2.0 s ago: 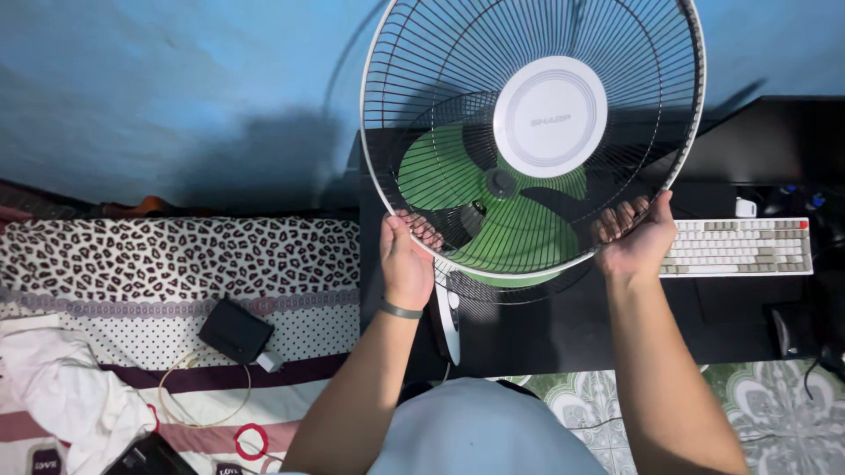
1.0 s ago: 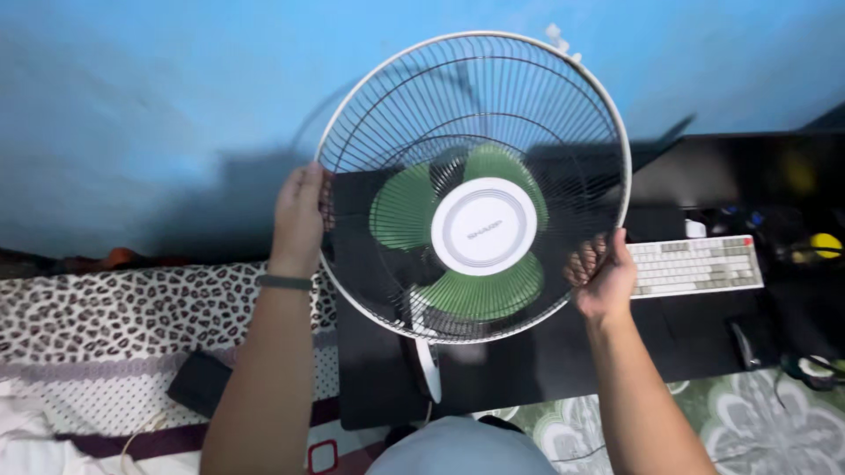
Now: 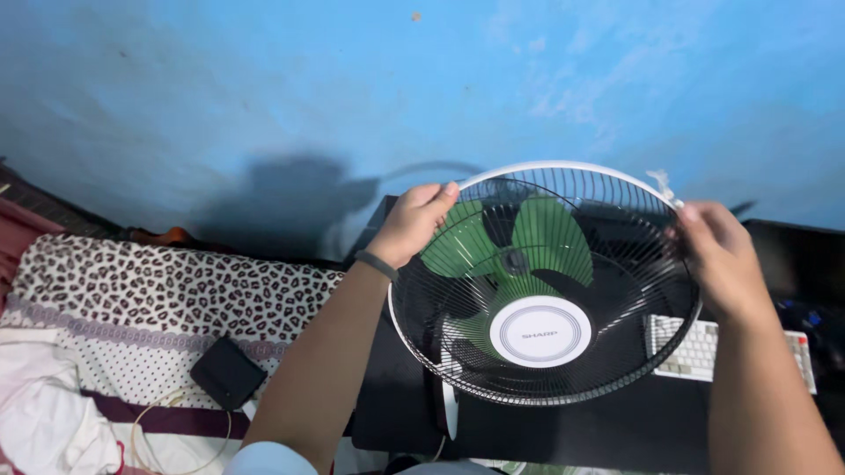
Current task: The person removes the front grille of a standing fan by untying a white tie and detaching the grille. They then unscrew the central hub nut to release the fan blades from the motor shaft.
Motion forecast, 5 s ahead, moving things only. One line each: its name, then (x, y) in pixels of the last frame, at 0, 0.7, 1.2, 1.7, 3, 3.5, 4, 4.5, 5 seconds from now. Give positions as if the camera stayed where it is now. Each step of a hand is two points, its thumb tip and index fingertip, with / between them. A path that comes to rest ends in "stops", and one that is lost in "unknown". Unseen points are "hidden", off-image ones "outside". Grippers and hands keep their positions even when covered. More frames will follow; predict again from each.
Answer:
white-rimmed front fan grille: (541, 293) (548, 309) (552, 308) (542, 305) (542, 261) (523, 217) (496, 183) (482, 106) (462, 92)
green three-blade fan propeller: (512, 264) (512, 264) (512, 264) (512, 264) (512, 264) (512, 264) (512, 264) (515, 282) (515, 280)
fan body with black rear grille: (478, 303) (478, 303) (478, 303) (478, 303) (478, 303) (478, 303) (478, 303) (505, 295) (499, 291)
left hand: (451, 184)/(450, 212) (531, 204)/(500, 213) (524, 196)/(493, 225) (515, 213)/(491, 229) (441, 133)/(425, 171) (399, 101)/(393, 137) (362, 91)/(362, 127) (313, 55)/(326, 101) (340, 53)/(336, 90)
right hand: (689, 209)/(673, 218) (618, 207)/(626, 239) (635, 220)/(629, 239) (639, 242)/(631, 270) (661, 131)/(664, 175) (680, 114)/(675, 159) (651, 206)/(649, 208) (607, 311)/(593, 313) (621, 294)/(611, 315)

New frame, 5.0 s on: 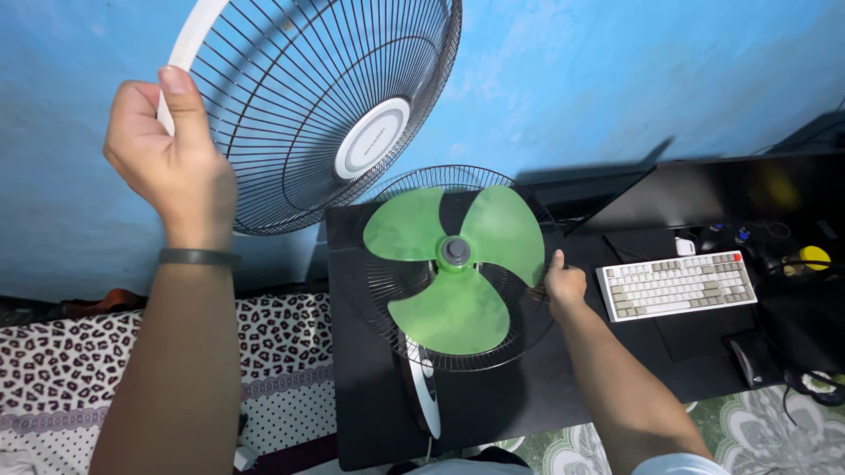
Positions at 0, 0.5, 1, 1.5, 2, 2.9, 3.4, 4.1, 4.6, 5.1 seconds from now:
white-rimmed front fan grille: (330, 95) (350, 82) (338, 79) (349, 110) (365, 139) (430, 171) (432, 156) stops
green three-blade fan propeller: (456, 264) (462, 271) (460, 287) (483, 306) (475, 318) (474, 334) (476, 330) (477, 331) (464, 317) (467, 318)
dark grey hub nut: (456, 251) (469, 258) (470, 274) (490, 298) (488, 311) (496, 331) (492, 333) (490, 332) (474, 314) (463, 317)
fan body with black rear grille: (442, 280) (441, 292) (443, 312) (463, 335) (458, 351) (463, 368) (462, 369) (459, 370) (448, 363) (443, 370)
left hand: (171, 81)/(186, 121) (189, 62)/(202, 103) (201, 43)/(201, 83) (233, 57)/(222, 84) (306, 89)/(287, 113) (412, 97)/(399, 104) (395, 81)/(399, 67) (392, 113)/(379, 87) (439, 275)/(432, 265) (473, 341)/(450, 299)
right hand: (558, 251)/(554, 272) (570, 266)/(556, 279) (575, 272)/(557, 285) (601, 282)/(581, 298) (598, 285)/(576, 299) (603, 296)/(577, 309) (606, 298)/(580, 312) (603, 297)/(579, 313) (585, 282)/(567, 304) (577, 279)/(560, 297)

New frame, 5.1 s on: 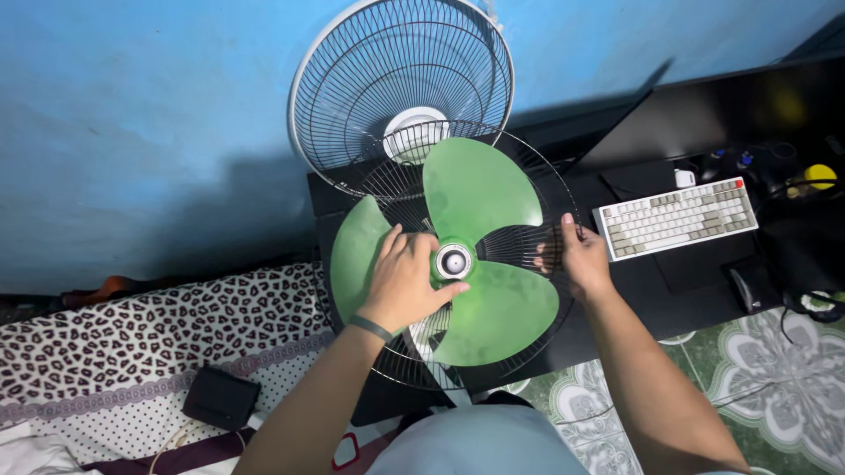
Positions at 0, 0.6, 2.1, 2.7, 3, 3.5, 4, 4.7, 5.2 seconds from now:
green three-blade fan propeller: (450, 261) (446, 257) (454, 261) (454, 261) (439, 262) (430, 263) stops
dark grey hub nut: (453, 261) (454, 255) (462, 258) (461, 255) (443, 257) (430, 257) stops
left hand: (463, 284)/(438, 244) (472, 283)/(468, 236) (482, 275)/(465, 234) (478, 273)/(462, 233) (459, 275)/(443, 238) (439, 286)/(411, 246) stops
right hand: (569, 213)/(552, 233) (563, 211)/(546, 228) (491, 269)/(507, 267) (560, 278)/(565, 269) (554, 276)/(550, 266) (517, 270)/(544, 257) (408, 248)/(442, 239) (418, 254)/(441, 246) (421, 256)/(437, 246)

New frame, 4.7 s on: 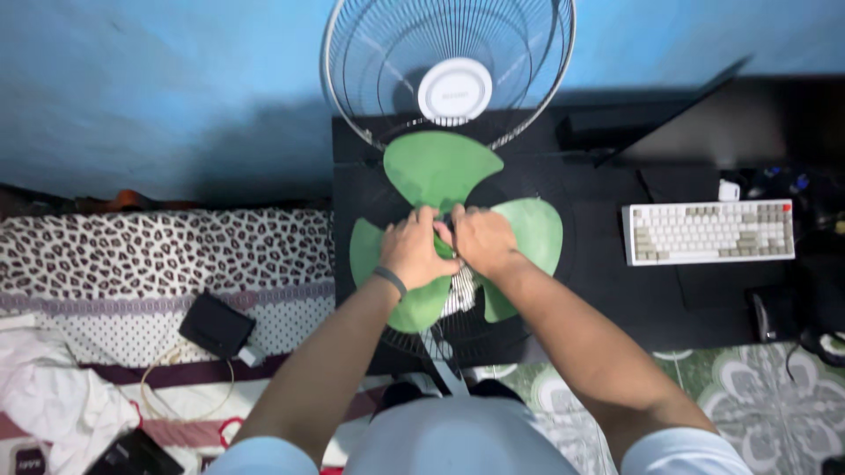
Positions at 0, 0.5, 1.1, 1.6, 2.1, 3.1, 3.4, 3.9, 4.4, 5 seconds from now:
right hand: (439, 225)/(463, 221) (442, 228)/(459, 220) (447, 242)/(465, 217) (439, 233)/(464, 230) (453, 244)/(457, 226) (446, 247)/(449, 223) (444, 236)/(457, 216) (451, 246)/(455, 223) (441, 234)/(466, 218) (452, 236)/(460, 223)

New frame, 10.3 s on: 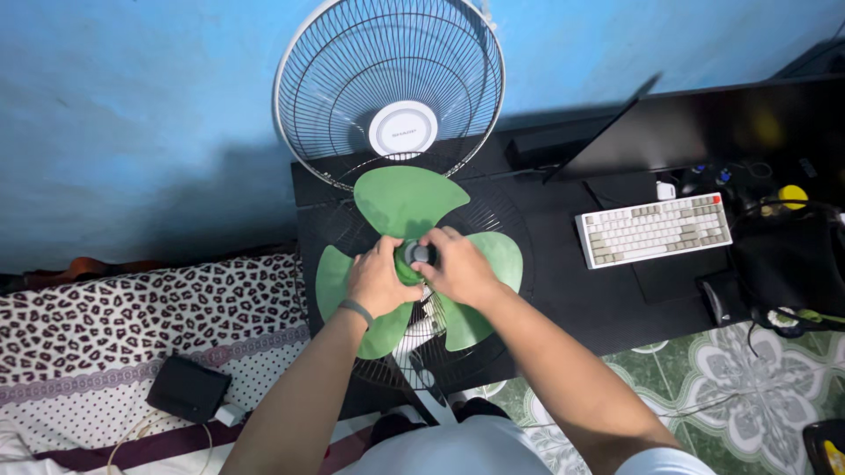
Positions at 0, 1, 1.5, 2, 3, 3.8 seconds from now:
dark grey hub nut: (417, 255) (509, 230) (556, 295) (558, 299) (542, 311) (542, 311)
right hand: (418, 269)/(426, 244) (508, 239)/(518, 220) (548, 306)/(561, 290) (548, 309)/(570, 288) (421, 289)/(446, 237) (428, 289)/(435, 242)

